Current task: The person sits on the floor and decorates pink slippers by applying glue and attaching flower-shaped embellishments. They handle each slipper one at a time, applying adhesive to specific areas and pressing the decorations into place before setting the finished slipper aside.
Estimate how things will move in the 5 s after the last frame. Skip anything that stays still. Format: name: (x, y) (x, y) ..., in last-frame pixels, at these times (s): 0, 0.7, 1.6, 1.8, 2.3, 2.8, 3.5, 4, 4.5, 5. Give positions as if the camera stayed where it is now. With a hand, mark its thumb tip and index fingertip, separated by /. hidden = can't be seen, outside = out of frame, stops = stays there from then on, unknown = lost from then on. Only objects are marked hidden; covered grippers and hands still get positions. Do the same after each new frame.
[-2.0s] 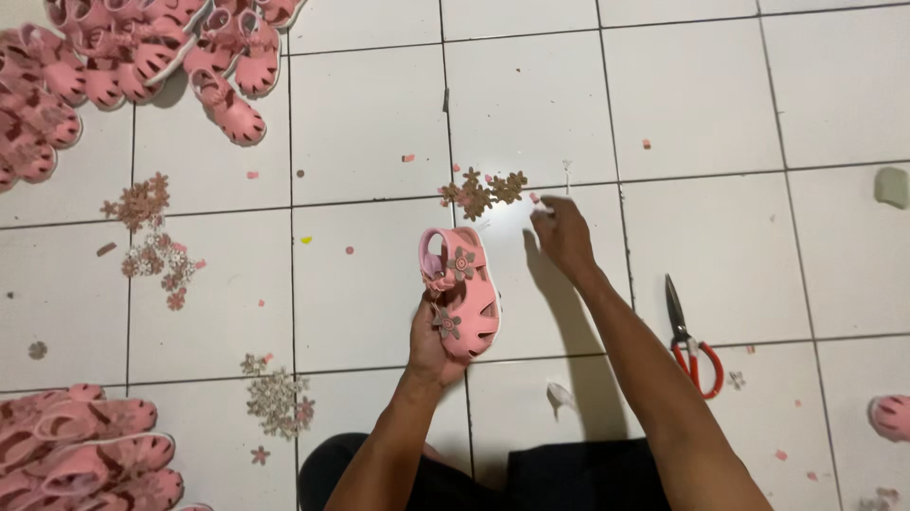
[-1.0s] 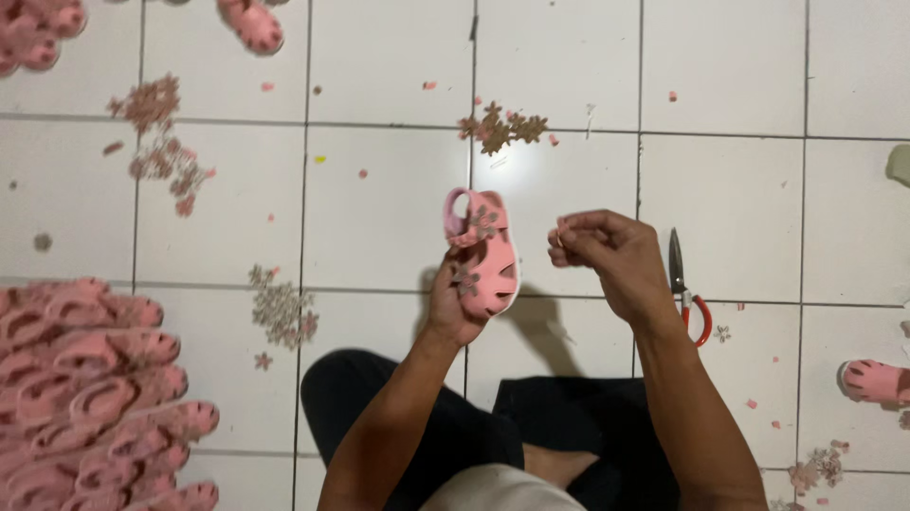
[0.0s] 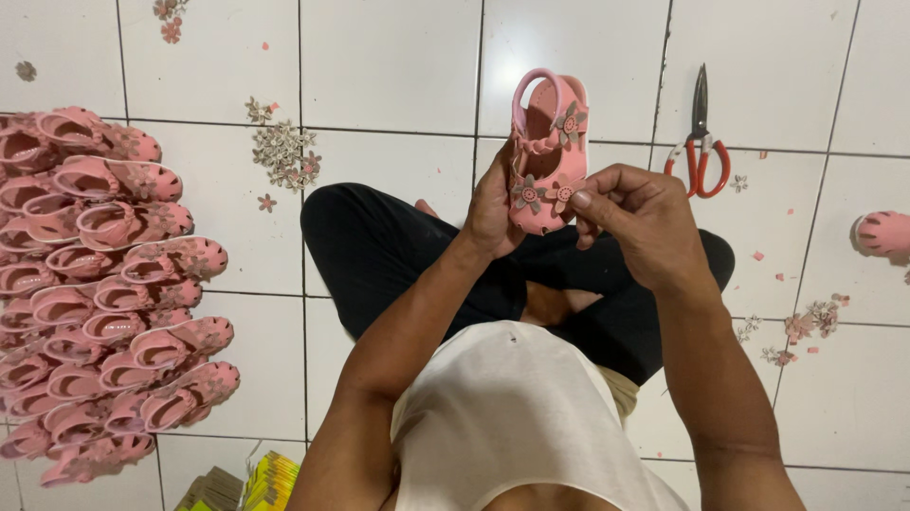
pink slipper with flower decorations: (549, 153) (553, 156) (567, 165) (563, 167) (567, 166) (561, 163) (564, 164) (581, 184) (577, 223) (606, 221)
pink and taupe flower embellishment: (562, 194) (571, 197) (584, 207) (583, 206) (586, 214) (579, 203) (582, 204) (574, 224) (559, 244) (565, 242)
left hand: (508, 142)/(552, 138) (510, 142)/(555, 136) (521, 134)/(577, 138) (518, 140)/(570, 140) (519, 148)/(568, 140) (515, 144)/(556, 150) (521, 154)/(554, 142) (544, 137)/(597, 162) (581, 167)/(578, 226) (588, 241)/(605, 218)
right hand: (579, 193)/(575, 198) (574, 189)/(574, 197) (595, 213)/(609, 202) (592, 213)/(599, 207) (604, 217)/(603, 213) (594, 204)/(591, 206) (585, 197)/(592, 206) (657, 213)/(683, 180) (575, 260)/(595, 259) (591, 245)/(584, 236)

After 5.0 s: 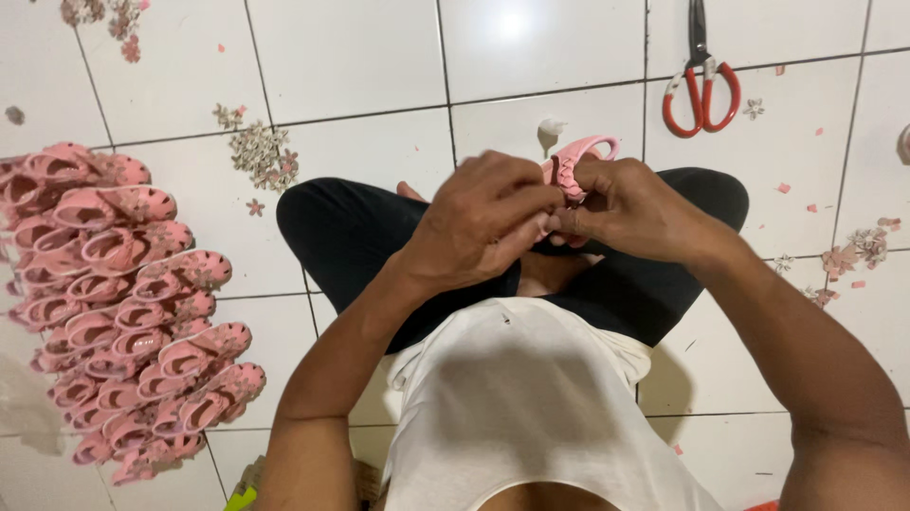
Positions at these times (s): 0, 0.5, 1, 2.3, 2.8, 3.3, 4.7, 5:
pink slipper with flower decorations: (560, 192) (558, 209) (543, 202) (488, 129) (447, 111) (435, 108) (466, 138) (466, 137)
pink and taupe flower embellishment: (525, 219) (531, 217) (537, 214) (486, 154) (433, 132) (434, 133) (454, 162) (454, 160)
small white glue bottle: (549, 131) (549, 131) (549, 131) (549, 131) (549, 131) (563, 130) (557, 191) (560, 191)
left hand: (539, 218)/(553, 191) (544, 248)/(548, 225) (525, 226)/(518, 176) (503, 186)/(444, 121) (454, 164)/(422, 113) (451, 166)/(404, 112) (462, 199)/(436, 141) (463, 197)/(439, 140)
right hand: (551, 219)/(544, 211) (551, 245)/(561, 235) (544, 219)/(543, 219) (512, 194)/(517, 141) (604, 149)/(614, 128) (547, 132)/(561, 122) (557, 197)/(567, 176) (559, 196)/(570, 175)

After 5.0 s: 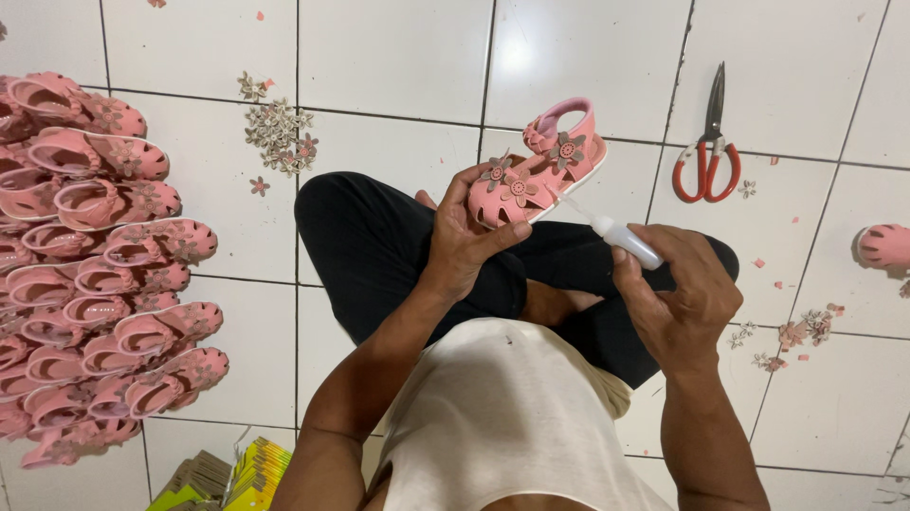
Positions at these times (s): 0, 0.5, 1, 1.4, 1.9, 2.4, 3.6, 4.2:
pink slipper with flower decorations: (535, 170) (536, 169) (536, 169) (501, 162) (498, 155) (511, 160) (758, 312) (777, 325)
pink and taupe flower embellishment: (518, 189) (520, 188) (518, 187) (474, 182) (473, 166) (487, 174) (738, 304) (759, 317)
small flower embellishment: (737, 339) (737, 339) (737, 339) (737, 339) (737, 339) (737, 339) (737, 339) (760, 366)
small white glue bottle: (626, 241) (626, 241) (634, 239) (605, 144) (572, 96) (560, 102) stops
left hand: (524, 227)/(502, 165) (525, 227)/(503, 166) (523, 227)/(500, 167) (488, 217)/(471, 163) (490, 202)/(471, 153) (499, 207)/(482, 156) (727, 337)/(733, 288) (752, 347)/(754, 302)
right hand: (620, 245)/(640, 229) (622, 242)/(640, 230) (627, 240)/(645, 222) (601, 150)/(616, 140) (573, 91)/(587, 87) (602, 182)/(607, 173) (757, 365)/(770, 370) (784, 374)/(779, 367)

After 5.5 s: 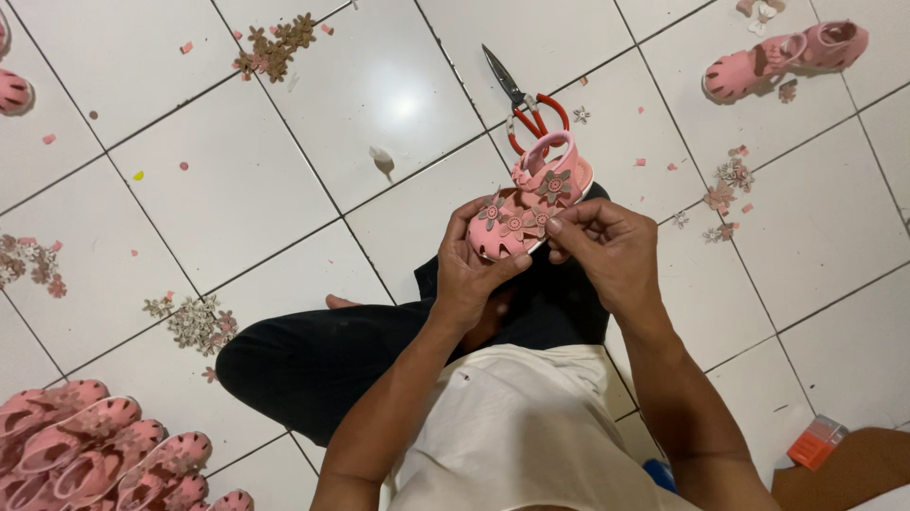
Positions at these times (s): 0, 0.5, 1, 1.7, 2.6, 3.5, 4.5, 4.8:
pink slipper with flower decorations: (529, 203) (525, 208) (514, 214) (494, 243) (397, 281) (383, 286) (166, 498) outside
pink and taupe flower embellishment: (513, 224) (511, 230) (499, 233) (487, 265) hidden hidden hidden hidden
small flower embellishment: (539, 221) (535, 226) (524, 229) (507, 262) hidden hidden hidden hidden
left hand: (524, 258)/(495, 199) (520, 264)/(491, 205) (504, 267)/(481, 203) (483, 292)/(474, 220) (385, 307)/(388, 256) (366, 288)/(357, 257) (170, 494)/(142, 501) outside
right hand: (554, 222)/(554, 221) (550, 222)/(554, 224) (583, 218)/(591, 199) (514, 267)/(520, 250) (428, 281)/(428, 282) (417, 287)/(414, 276) (268, 452)/(236, 460) (267, 425)/(253, 423)

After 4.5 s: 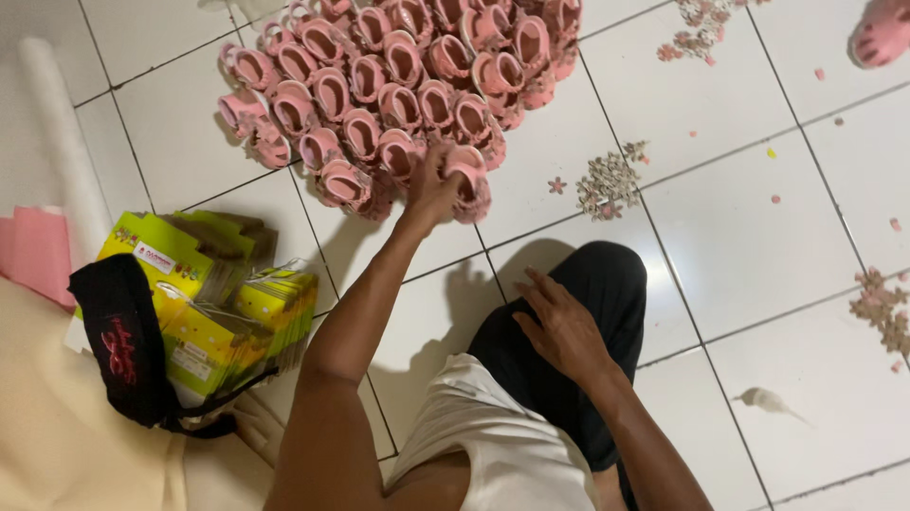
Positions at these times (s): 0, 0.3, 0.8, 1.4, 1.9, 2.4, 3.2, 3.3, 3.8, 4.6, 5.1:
pink slipper with flower decorations: (466, 182) (431, 149) (421, 158) stops
small white glue bottle: (765, 400) (765, 400) (765, 400) (765, 400) (765, 400) (765, 400) (765, 400) (765, 400) (765, 400) (756, 413) (724, 500)
plain pink slipper: outside outside outside outside outside outside outside outside outside (716, 425) (722, 419)
left hand: (461, 176)/(457, 146) (434, 137)/(420, 104) (509, 198)/(513, 165) (668, 392)/(677, 379) (639, 396)/(641, 379) outside outside outside outside (751, 382)/(762, 434) (758, 386)/(768, 433)
right hand: (519, 315)/(519, 283) (526, 295)/(529, 279) (583, 325)/(598, 300) outside/(705, 499) outside outside outside outside outside (764, 417)/(799, 429) outside/(742, 505)

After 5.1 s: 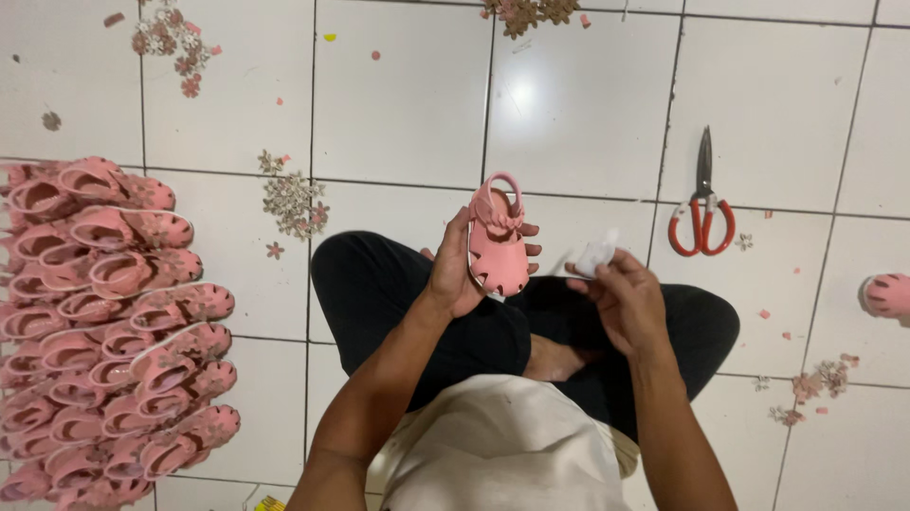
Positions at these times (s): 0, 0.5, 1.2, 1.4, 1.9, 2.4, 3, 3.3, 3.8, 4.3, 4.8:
small white glue bottle: (594, 257) (579, 319) (600, 349) (597, 346) (596, 347) (604, 348) (598, 345) (598, 344) (619, 298) (622, 161) (608, 157)
plain pink slipper: (498, 238) (509, 264) (516, 251) (518, 252) (520, 253) (521, 254) (520, 255) (520, 255) (499, 249) (480, 237) (429, 218)
left hand: (465, 203)/(520, 210) (470, 241)/(532, 240) (470, 233)/(515, 222) (472, 233)/(516, 223) (473, 236)/(514, 223) (473, 235)/(512, 224) (476, 235)/(516, 226) (477, 235)/(521, 229) (458, 226)/(504, 220) (445, 206)/(492, 209) (367, 212)/(402, 190)
right hand: (600, 266)/(594, 253) (578, 336)/(580, 320) (599, 355)/(611, 347) (597, 353)/(607, 340) (593, 349)/(604, 338) (600, 350)/(612, 340) (598, 347)/(606, 338) (599, 346)/(608, 333) (617, 309)/(627, 289) (613, 161)/(627, 159) (574, 192)/(579, 187)

